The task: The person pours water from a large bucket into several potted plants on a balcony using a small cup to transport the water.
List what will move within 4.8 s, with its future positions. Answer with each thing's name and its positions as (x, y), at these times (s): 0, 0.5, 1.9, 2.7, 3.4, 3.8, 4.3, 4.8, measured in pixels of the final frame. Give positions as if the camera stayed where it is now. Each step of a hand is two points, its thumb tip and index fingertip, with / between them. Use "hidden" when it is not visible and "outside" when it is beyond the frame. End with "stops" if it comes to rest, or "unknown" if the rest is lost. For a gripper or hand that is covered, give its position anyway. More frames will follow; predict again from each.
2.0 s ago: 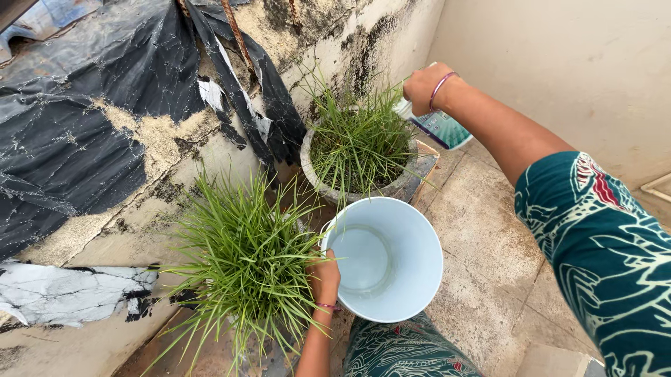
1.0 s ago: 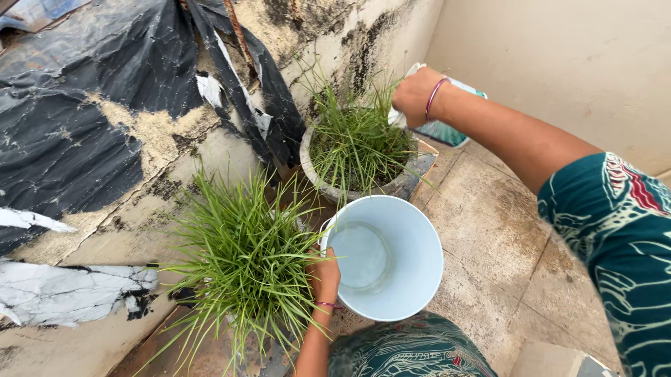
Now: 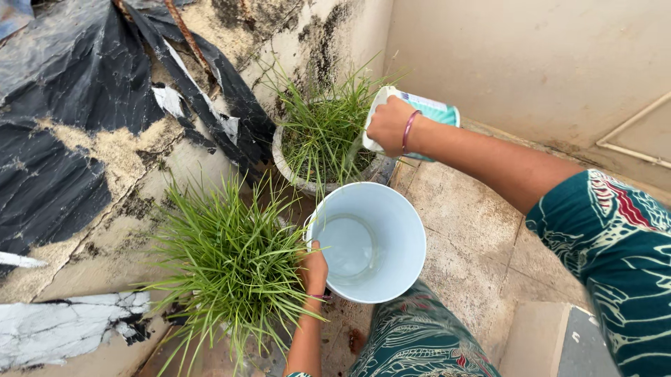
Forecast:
large pale blue bucket with yellow label: (366, 243) (378, 251) outside outside outside outside outside outside
small white and teal paint tub: (414, 126) (463, 228) outside outside outside outside outside outside
left hand: (316, 242)/(309, 248) (340, 255)/(323, 248) outside outside outside outside outside outside
right hand: (394, 143)/(391, 140) (463, 236)/(466, 229) outside outside outside outside outside outside

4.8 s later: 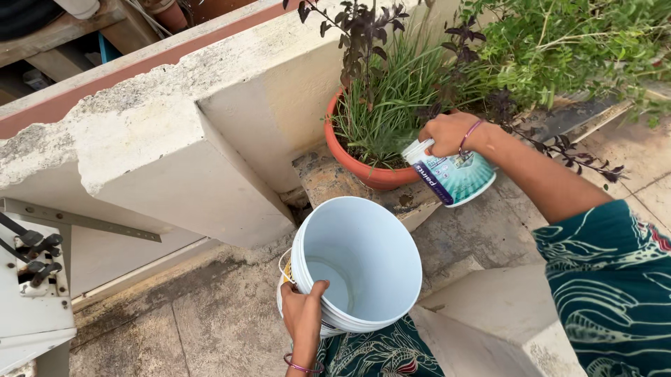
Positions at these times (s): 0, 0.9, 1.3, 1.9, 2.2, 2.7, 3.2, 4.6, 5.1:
large pale blue bucket with yellow label: (352, 267) (355, 242) (355, 244) (362, 265) (346, 245) (281, 184) (265, 112) (271, 281) outside
small white and teal paint tub: (451, 171) (463, 151) (400, 199) (349, 276) (337, 239) (438, 143) (444, 163) (398, 197) outside
left hand: (325, 282)/(295, 283) (331, 250)/(302, 255) (329, 254)/(304, 256) (340, 273)/(311, 267) (319, 245)/(298, 248) (316, 147)/(267, 147) (363, 84)/(315, 75) (247, 284)/(216, 290) outside
right hand: (432, 155)/(425, 143) (431, 128)/(426, 123) (395, 175)/(391, 164) (335, 250)/(340, 251) (350, 241)/(343, 235) (438, 146)/(436, 136) (424, 146)/(414, 135) (389, 215)/(389, 200) outside

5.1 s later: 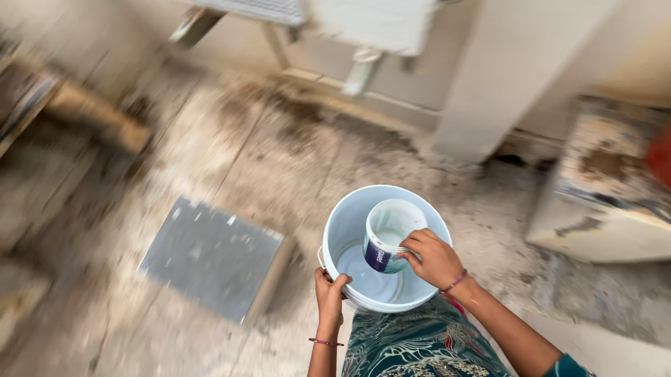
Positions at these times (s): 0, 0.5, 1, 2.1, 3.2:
large pale blue bucket with yellow label: (385, 251) (268, 246) (179, 285) outside (43, 141)
small white and teal paint tub: (393, 236) (261, 252) (186, 284) (3, 294) (42, 149)
left hand: (347, 276)/(335, 268) (250, 300)/(237, 293) (172, 345)/(162, 348) outside outside/(11, 139)
right hand: (404, 256)/(404, 249) (294, 224)/(285, 214) (210, 240)/(202, 221) (24, 257)/(39, 240) (74, 153)/(94, 147)

